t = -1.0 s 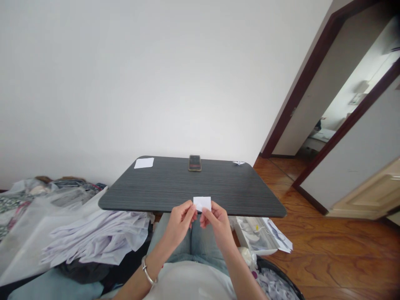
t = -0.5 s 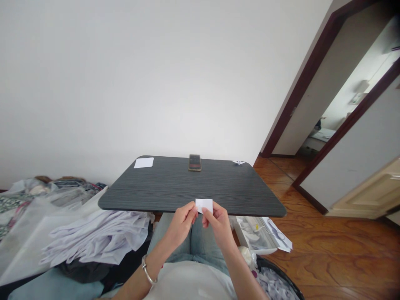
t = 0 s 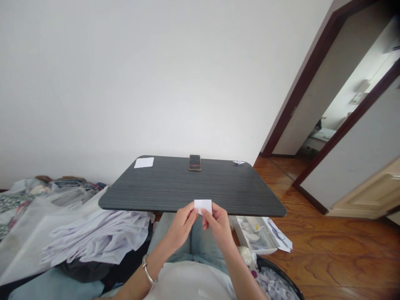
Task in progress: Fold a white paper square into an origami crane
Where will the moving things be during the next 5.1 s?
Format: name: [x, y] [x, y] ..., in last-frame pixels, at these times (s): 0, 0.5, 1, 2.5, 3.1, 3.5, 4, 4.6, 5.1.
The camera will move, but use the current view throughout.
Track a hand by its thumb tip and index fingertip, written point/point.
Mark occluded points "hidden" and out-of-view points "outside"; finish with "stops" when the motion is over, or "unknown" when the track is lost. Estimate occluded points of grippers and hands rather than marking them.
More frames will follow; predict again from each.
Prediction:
folded white paper: [202, 206] [196, 201] [196, 200] [193, 205] [194, 207] [192, 209] [194, 213] [195, 216] [194, 217]
left hand: [199, 208]/[201, 217] [193, 203]/[193, 213] [192, 203]/[193, 212] [198, 213]/[197, 195] [191, 212]/[188, 186] [193, 207]/[194, 200] [197, 211]/[196, 208] [196, 212]/[196, 214] [198, 214]/[197, 215]

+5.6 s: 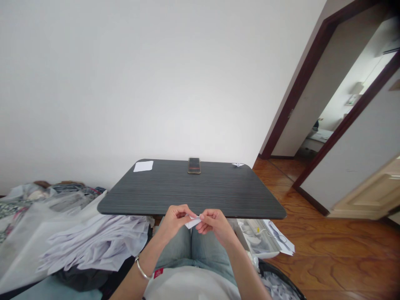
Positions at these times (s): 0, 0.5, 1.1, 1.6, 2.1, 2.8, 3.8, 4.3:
folded white paper: [193, 222] [193, 221] [192, 211] [193, 210] [191, 209] [194, 212] [194, 213] [192, 216]
left hand: [196, 218]/[196, 220] [195, 215]/[195, 218] [194, 208]/[192, 212] [193, 206]/[190, 212] [190, 204]/[188, 211] [195, 208]/[191, 215] [198, 209]/[192, 202] [198, 208]/[193, 201]

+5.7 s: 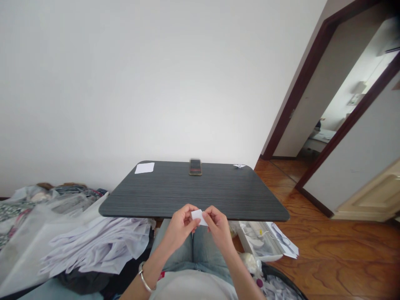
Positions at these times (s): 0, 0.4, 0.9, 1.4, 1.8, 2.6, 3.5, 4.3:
folded white paper: [199, 217] [202, 213] [196, 209] [193, 208] [194, 207] [195, 208] [198, 219] [200, 224]
left hand: [201, 219]/[199, 215] [201, 216]/[198, 217] [195, 210]/[192, 216] [191, 208]/[189, 213] [191, 208]/[189, 212] [194, 210]/[188, 208] [201, 214]/[198, 217] [200, 217]/[198, 223]

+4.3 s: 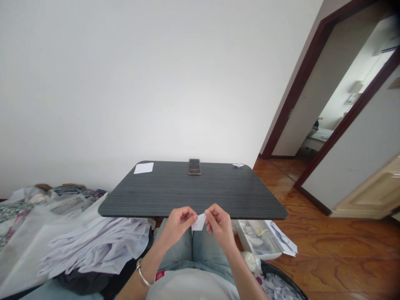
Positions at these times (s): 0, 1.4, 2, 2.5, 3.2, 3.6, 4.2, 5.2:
folded white paper: [199, 223] [201, 221] [201, 218] [200, 211] [199, 209] [199, 206] [196, 210] [199, 214]
left hand: [198, 216]/[197, 222] [205, 223]/[199, 227] [202, 215]/[198, 224] [200, 212]/[196, 219] [201, 216]/[200, 210] [196, 210]/[193, 195] [193, 205]/[191, 200] [198, 211]/[201, 212]
right hand: [205, 211]/[207, 220] [207, 208]/[209, 218] [206, 208]/[208, 216] [203, 210]/[205, 218] [206, 210]/[204, 208] [203, 211]/[204, 207] [200, 214]/[203, 203] [206, 208]/[204, 210]

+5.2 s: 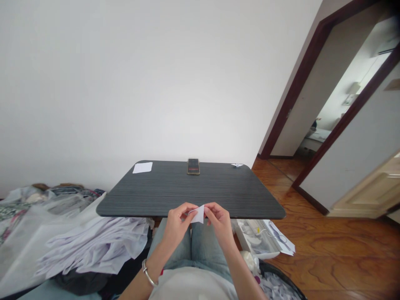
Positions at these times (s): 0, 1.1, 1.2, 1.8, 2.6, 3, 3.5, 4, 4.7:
left hand: [197, 211]/[200, 211] [196, 210]/[195, 208] [194, 208]/[194, 209] [191, 206]/[188, 200] [192, 208]/[194, 201] [193, 211]/[199, 201] [196, 221]/[196, 223] [194, 216]/[196, 220] [195, 213]/[200, 208]
right hand: [205, 208]/[203, 210] [200, 217]/[201, 219] [201, 215]/[203, 220] [201, 212]/[201, 213] [197, 217]/[200, 216] [199, 218]/[201, 220] [202, 215]/[203, 219] [205, 210]/[204, 202] [199, 212]/[200, 221]

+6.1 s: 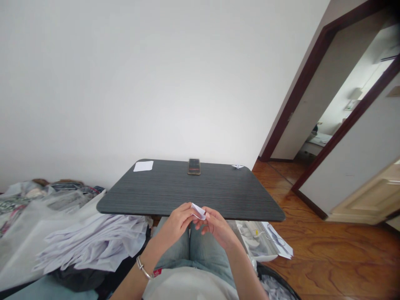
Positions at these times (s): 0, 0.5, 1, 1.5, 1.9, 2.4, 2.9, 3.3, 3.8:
left hand: [196, 216]/[202, 222] [203, 227]/[199, 228] [203, 225]/[201, 229] [201, 220]/[200, 224] [197, 213]/[197, 214] [200, 215]/[200, 217] [190, 207]/[200, 217] [192, 206]/[198, 215] [197, 219]/[196, 217]
right hand: [205, 214]/[199, 218] [203, 219]/[195, 218] [200, 214]/[198, 222] [202, 211]/[205, 214] [206, 213]/[200, 211] [205, 212]/[199, 208] [206, 213]/[197, 208] [210, 209]/[198, 209] [207, 210]/[202, 212]

